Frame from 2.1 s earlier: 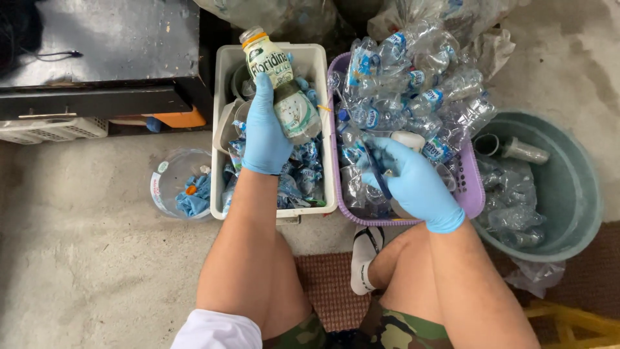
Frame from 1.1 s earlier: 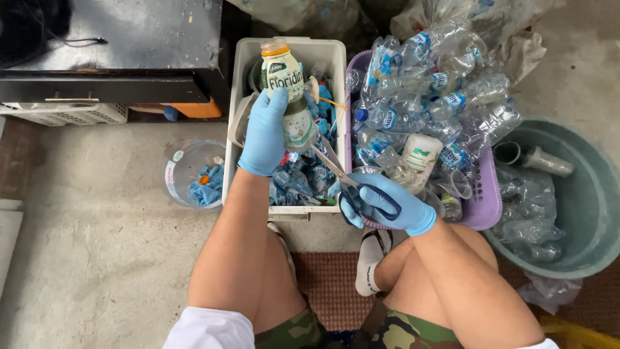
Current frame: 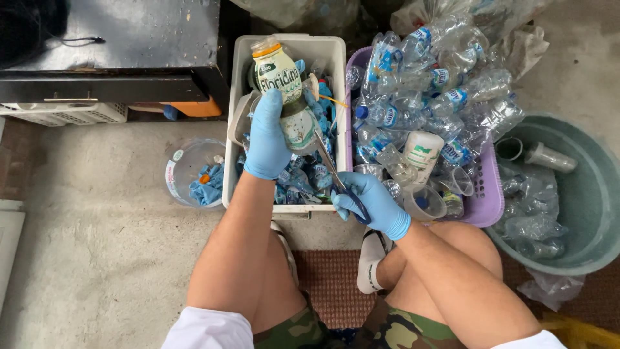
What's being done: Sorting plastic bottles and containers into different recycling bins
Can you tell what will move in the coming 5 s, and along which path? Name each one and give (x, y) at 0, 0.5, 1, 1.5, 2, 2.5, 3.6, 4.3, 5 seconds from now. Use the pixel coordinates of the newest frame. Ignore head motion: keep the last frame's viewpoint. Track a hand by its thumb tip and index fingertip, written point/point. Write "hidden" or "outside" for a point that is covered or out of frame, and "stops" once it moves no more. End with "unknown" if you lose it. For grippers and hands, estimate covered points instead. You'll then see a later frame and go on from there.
Floridina plastic bottle: (288, 99) (305, 107) (278, 95) (280, 102) (290, 106) (280, 103) (300, 116) (311, 124) (310, 122)
scissors with dark blue handles: (340, 182) (345, 175) (352, 165) (339, 175) (347, 177) stops
left hand: (272, 83)/(301, 78) (289, 96)/(322, 99) (255, 81)/(300, 92) (263, 91)/(301, 91) (273, 98)/(309, 94) (253, 90)/(304, 98) (299, 114)/(310, 92) (313, 123)/(318, 101) (302, 115)/(313, 93)
right hand: (331, 199)/(328, 189) (333, 192)/(333, 182) (340, 181)/(335, 170) (338, 194)/(333, 192) (349, 196)/(344, 190) (344, 200)/(339, 190) (343, 197)/(339, 196) (335, 197)/(337, 198) (329, 196)/(330, 194)

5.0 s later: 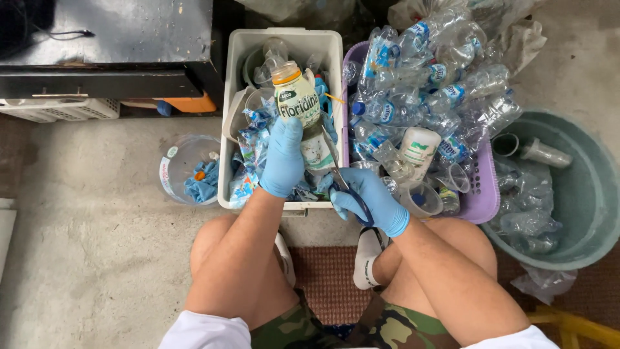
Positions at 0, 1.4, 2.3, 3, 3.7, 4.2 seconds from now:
left hand: (297, 113)/(308, 91) (304, 119)/(317, 99) (300, 122)/(311, 98) (304, 123)/(313, 102) stops
right hand: (326, 195)/(326, 193) (327, 192)/(336, 196) (323, 194)/(334, 176) stops

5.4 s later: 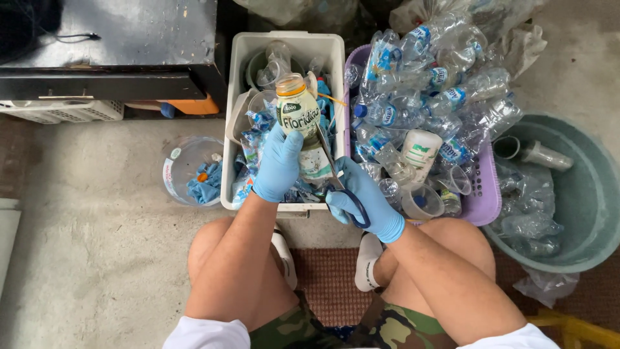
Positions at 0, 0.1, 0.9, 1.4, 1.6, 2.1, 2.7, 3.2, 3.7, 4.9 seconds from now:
Floridina plastic bottle: (304, 129) (305, 130) (308, 131) (302, 131) (307, 131) (305, 132) (301, 136) (301, 138) (311, 140) (315, 142)
left hand: (301, 126)/(309, 101) (302, 126)/(309, 101) (309, 128)/(314, 104) (297, 125)/(309, 106) (304, 127)/(314, 108) (299, 128)/(310, 108) (288, 134)/(304, 116) (283, 135)/(300, 115) (299, 129)/(311, 114) (309, 124)/(332, 120)
right hand: (324, 196)/(333, 176) (326, 195)/(334, 172) (325, 193)/(329, 157) (321, 199)/(322, 162) (324, 196)/(325, 146) (323, 200)/(324, 156) (321, 194)/(334, 149) (325, 196)/(335, 144) (330, 202)/(335, 145) (324, 201)/(330, 142)

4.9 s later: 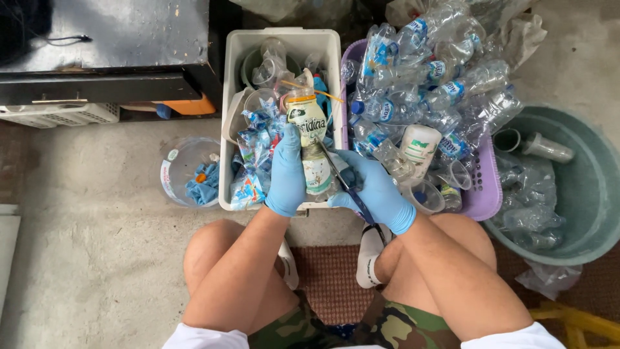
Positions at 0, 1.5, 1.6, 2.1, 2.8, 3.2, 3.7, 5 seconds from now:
left hand: (303, 124)/(327, 119) (296, 125)/(316, 135) (297, 125)/(315, 138) (299, 136)/(307, 140) (310, 138)/(324, 145) (309, 138)/(314, 145) (312, 137)/(323, 143) (310, 138)/(316, 146)
right hand: (321, 201)/(326, 141) (340, 214)/(335, 167) (341, 211)/(333, 173) (340, 218)/(341, 207) (343, 220)/(346, 190) (342, 221)/(350, 207) (340, 214)/(348, 192) (338, 218)/(340, 210)

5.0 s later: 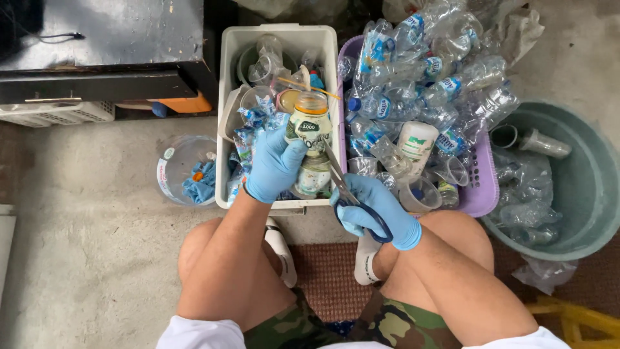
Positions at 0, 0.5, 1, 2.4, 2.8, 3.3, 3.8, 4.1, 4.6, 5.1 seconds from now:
Floridina plastic bottle: (312, 142) (310, 144) (301, 148) (314, 158) (301, 158) (311, 158) (302, 150) (312, 135) (301, 134) (304, 128)
scissors with dark blue handles: (346, 191) (347, 197) (343, 204) (350, 206) (345, 213) (346, 209) (342, 205) (345, 176) (332, 171) (339, 177)
left hand: (306, 135)/(312, 143) (301, 140)/(313, 148) (290, 152)/(297, 155) (303, 156)/(318, 159) (290, 157)/(301, 164) (297, 159)/(313, 167) (291, 149)/(299, 159) (302, 118)/(314, 135) (284, 111)/(292, 103) (312, 117)/(305, 126)
right hand: (335, 215)/(336, 207) (331, 217)/(331, 201) (336, 229)/(335, 222) (335, 228)/(332, 213) (334, 237)/(336, 233) (333, 233)/(330, 220) (332, 229)/(329, 222) (333, 192)/(334, 191) (322, 184)/(325, 186) (331, 189)/(333, 196)

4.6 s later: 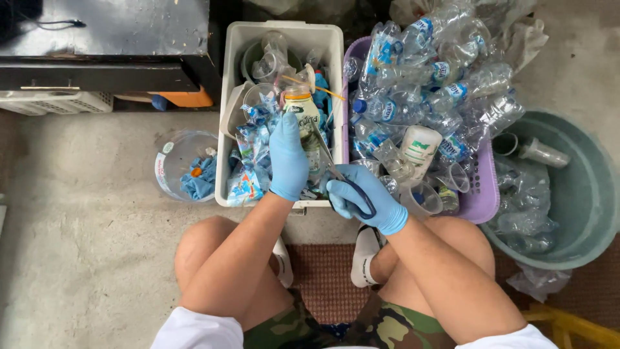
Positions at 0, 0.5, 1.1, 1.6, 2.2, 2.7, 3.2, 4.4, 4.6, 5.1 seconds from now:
scissors with dark blue handles: (336, 173) (343, 178) (340, 178) (339, 179) (338, 179) (338, 182) (338, 178) (341, 190) (345, 191) (344, 196)
left hand: (291, 109)/(298, 101) (319, 117)/(311, 126) (306, 112)/(312, 125) (301, 114)/(315, 124) (312, 120)/(308, 125) (312, 120)/(306, 127) (298, 118)/(309, 124) (295, 117)/(313, 127) (299, 121)/(325, 127) (296, 130)/(305, 135)
right hand: (326, 185)/(329, 187) (334, 191)/(337, 197) (327, 194)/(327, 195) (326, 197)/(323, 197) (327, 197)/(324, 197) (327, 196)/(325, 199) (327, 191)/(321, 195) (329, 208)/(326, 205) (331, 209)/(328, 202) (336, 211)/(335, 213)

